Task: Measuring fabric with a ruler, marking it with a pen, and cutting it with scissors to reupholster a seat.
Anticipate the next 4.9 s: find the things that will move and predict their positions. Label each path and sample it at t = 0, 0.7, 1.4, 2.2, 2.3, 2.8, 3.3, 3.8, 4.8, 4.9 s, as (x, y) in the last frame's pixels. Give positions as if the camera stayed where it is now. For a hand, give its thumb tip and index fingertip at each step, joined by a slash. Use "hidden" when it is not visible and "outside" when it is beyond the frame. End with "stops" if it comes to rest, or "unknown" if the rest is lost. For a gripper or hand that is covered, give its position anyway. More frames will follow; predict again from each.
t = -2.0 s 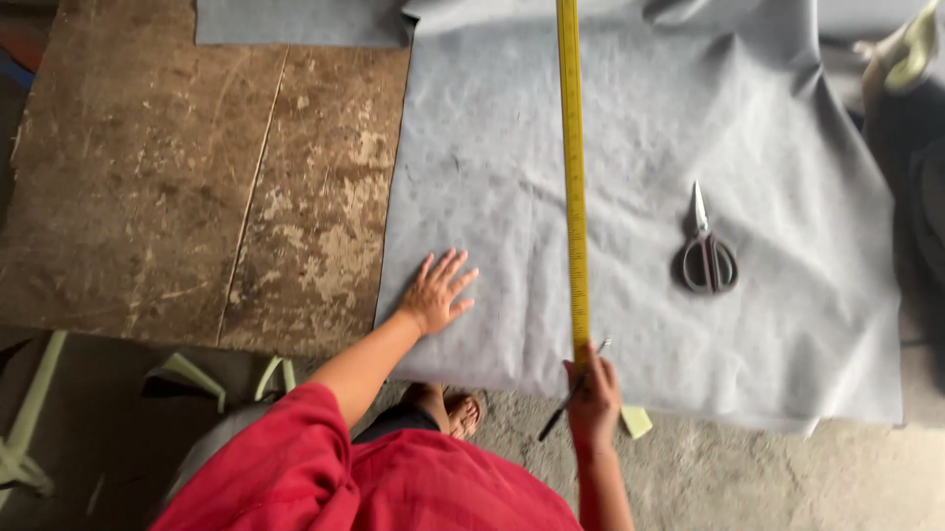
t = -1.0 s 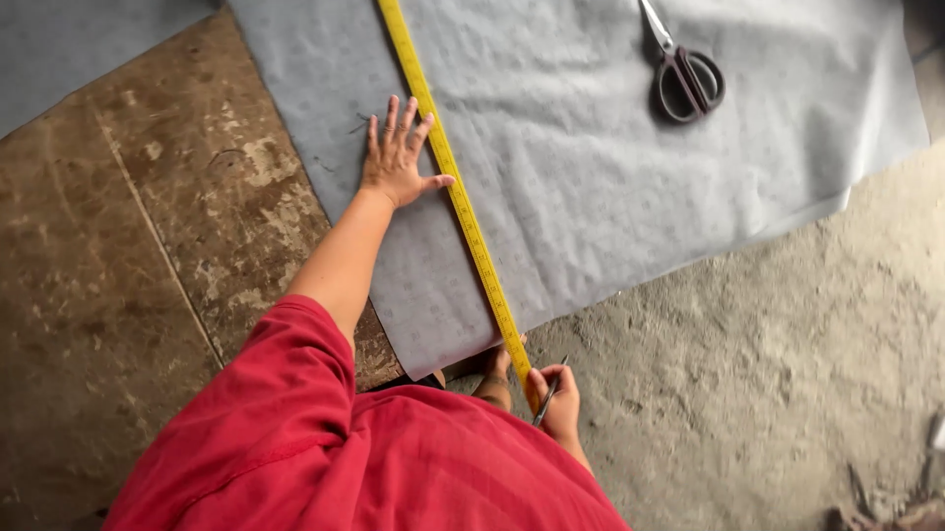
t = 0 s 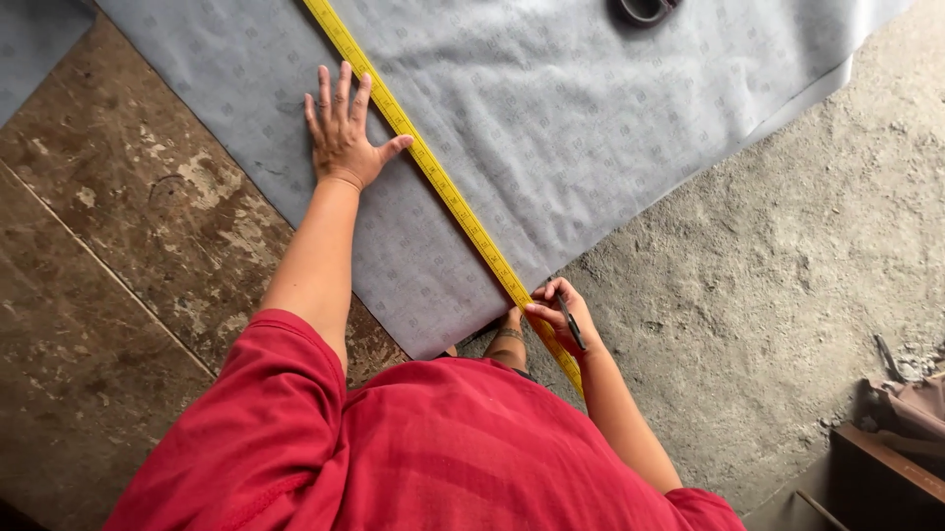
yellow ruler: (430, 165) (375, 108) (340, 66) (371, 81) (380, 88) (417, 138) (640, 162) outside outside outside
black pen: (569, 319) (610, 144) outside outside outside (588, 331) (697, 343) outside outside outside
maroon-handled scissors: (644, 7) (644, 7) (644, 7) (644, 7) (644, 7) (644, 7) (644, 7) (644, 7) (657, 199) (666, 299)
large grey fabric sheet: (532, 111) (532, 111) (532, 111) (532, 111) (532, 111) (532, 111) (532, 111) (532, 111) (599, 162) (599, 191)
left hand: (413, 139)/(364, 71) (416, 147)/(362, 80) (412, 146)/(358, 84) (424, 138)/(372, 88) (427, 136)/(374, 87) (430, 132)/(379, 82) (488, 282)/(485, 236) (504, 305)/(522, 277) (529, 307)/(532, 290) (533, 309)/(536, 295)
right hand: (528, 306)/(547, 297) (594, 105)/(608, 107) outside outside outside (567, 306)/(564, 304) (660, 308)/(664, 319) outside (644, 222)/(633, 195) (642, 305)/(630, 290)

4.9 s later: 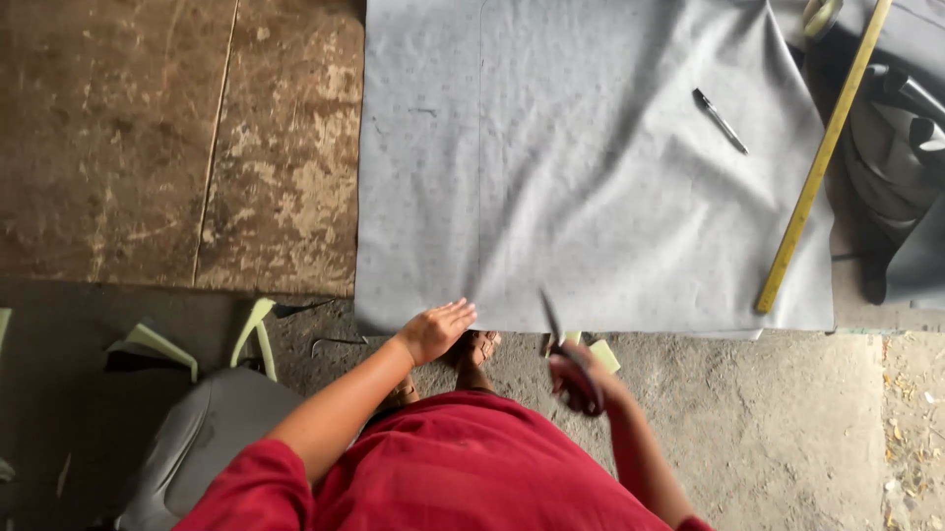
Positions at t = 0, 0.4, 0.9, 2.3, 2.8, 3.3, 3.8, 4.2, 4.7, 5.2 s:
maroon-handled scissors: (570, 363) (503, 412) (489, 406) (465, 248) (463, 205) (473, 166) (483, 133) (480, 118) (483, 116) (488, 102)
large grey fabric sheet: (591, 162) (595, 184) (588, 174) (585, 139) (579, 124) (589, 114) (595, 109) (597, 102) stops
left hand: (468, 325)/(478, 314) (467, 335)/(476, 330) (464, 355)/(474, 348) (410, 324)/(412, 322) (417, 315)/(427, 291) (409, 316)/(420, 297) (406, 327)/(421, 312) (407, 330)/(422, 321) (403, 333)/(420, 345) (398, 344)/(423, 351)
right hand: (550, 362)/(547, 351) (489, 398)/(487, 412) (479, 383)/(477, 400) (453, 225)/(456, 253) (455, 183)/(460, 213) (464, 144)/(465, 174) (469, 113)/(473, 144) (469, 89)/(473, 132) (468, 84)/(469, 116) (468, 65)/(469, 109)

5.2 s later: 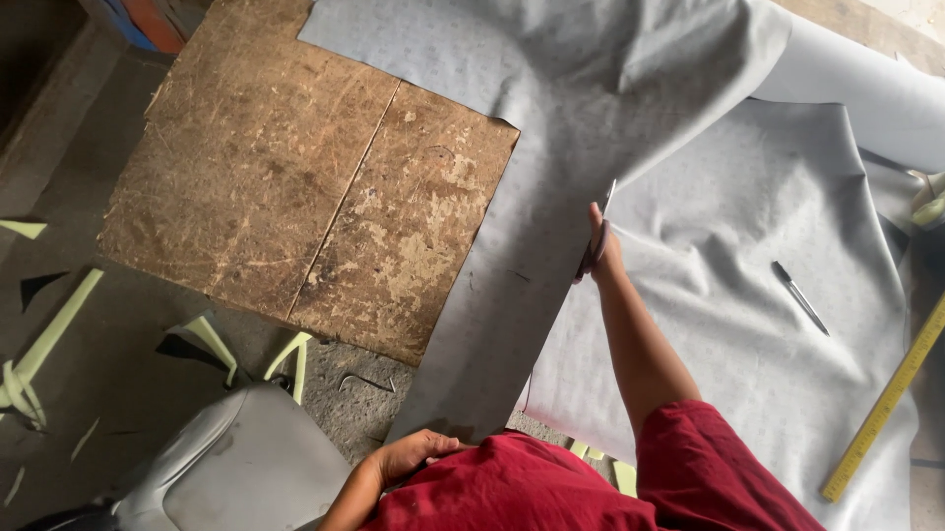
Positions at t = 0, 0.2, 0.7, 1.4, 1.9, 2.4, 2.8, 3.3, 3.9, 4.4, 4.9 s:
maroon-handled scissors: (601, 236) (600, 230) (610, 203) (647, 184) (631, 174) (591, 170) (567, 165) (504, 165) (387, 511) outside outside
large grey fabric sheet: (694, 243) (690, 239) (695, 227) (729, 186) (712, 190) (699, 192) (687, 180) (680, 227) stops
grey and black fabric strip: hidden hidden hidden hidden hidden hidden hidden (457, 316) (443, 373) outside outside
left hand: (458, 441)/(477, 452) (455, 443)/(475, 456) (443, 442)/(459, 433) (428, 457)/(423, 432) (419, 484)/(417, 448) (421, 500)/(416, 462) (419, 511)/(423, 468) (422, 499)/(417, 480) (346, 521)/(349, 504) outside outside
right hand: (592, 201)/(577, 232) (591, 198)/(581, 227) (600, 173)/(588, 205) (629, 187)/(646, 196) (613, 181)/(624, 187) (569, 173)/(591, 179) (544, 167)/(568, 173) (488, 180)/(499, 184) outside/(374, 511) outside outside

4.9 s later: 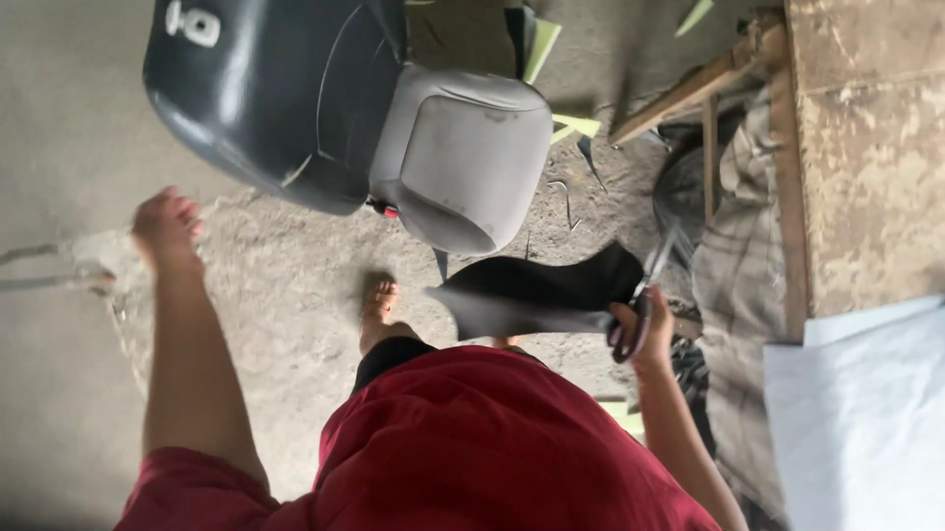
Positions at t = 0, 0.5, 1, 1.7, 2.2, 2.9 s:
maroon-handled scissors: (641, 302) (552, 429) (574, 373) (429, 318) (434, 253) (414, 171)
grey and black fabric strip: (539, 295) (523, 355) (513, 345) (384, 321) (378, 266) (346, 188)
black and grey car seat: (354, 118) (319, 97) (362, 72) (447, 111) stops
left hand: (180, 191)/(183, 188) (138, 79)/(152, 95) (295, 161)/(285, 168) (368, 296)/(375, 253) (346, 261)/(342, 249) (306, 171)/(301, 174)
right hand: (613, 304)/(634, 304) (543, 410)/(562, 406) (545, 369)/(571, 367) (417, 337)/(416, 290) (423, 268)/(427, 226) (398, 191)/(419, 156)

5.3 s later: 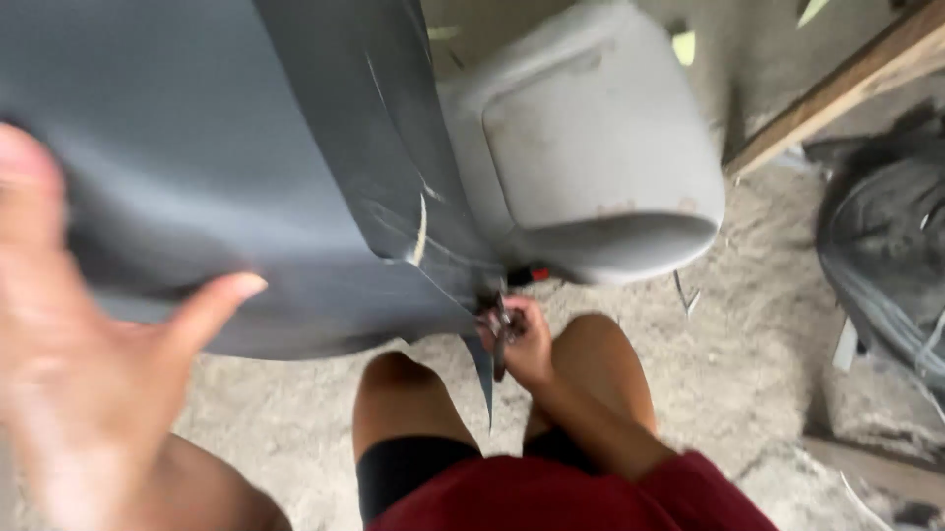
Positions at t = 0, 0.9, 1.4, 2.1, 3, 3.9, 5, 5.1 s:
maroon-handled scissors: (501, 327) (543, 303) (537, 280) (553, 300) (553, 266) (30, 8) (251, 45) (264, 48)
grey and black fabric strip: (222, 207) (434, 205) (351, 163) (367, 176) (376, 271) (297, 271) (451, 173) (386, 223)
right hand: (482, 330)/(507, 305) (532, 293)/(547, 272) (519, 277)/(541, 247) (526, 287)/(558, 262) (516, 272)/(558, 247) (50, 53)/outside unknown

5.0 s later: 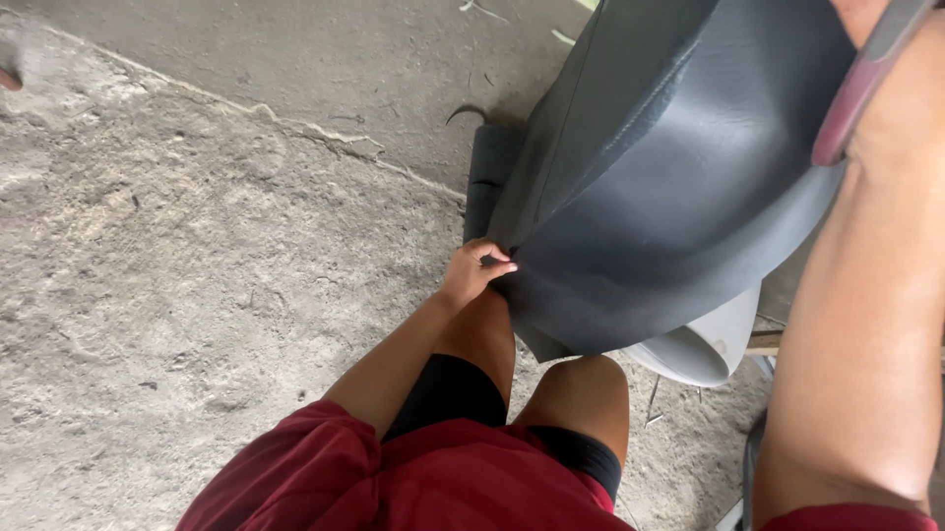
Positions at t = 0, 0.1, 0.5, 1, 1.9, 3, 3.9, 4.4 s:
maroon-handled scissors: (874, 58) (871, 65) (902, 11) (821, 58) outside outside outside outside
grey and black fabric strip: (679, 207) (680, 209) (676, 196) (653, 188) (755, 160) (743, 145) (689, 128) (705, 121)
left hand: (516, 266)/(509, 258) (517, 267)/(509, 261) (520, 266)/(512, 262) (517, 266)/(507, 253) (487, 204)/(499, 182) (863, 143)/(872, 34) (877, 87)/(872, 14) (862, 83)/(883, 11)

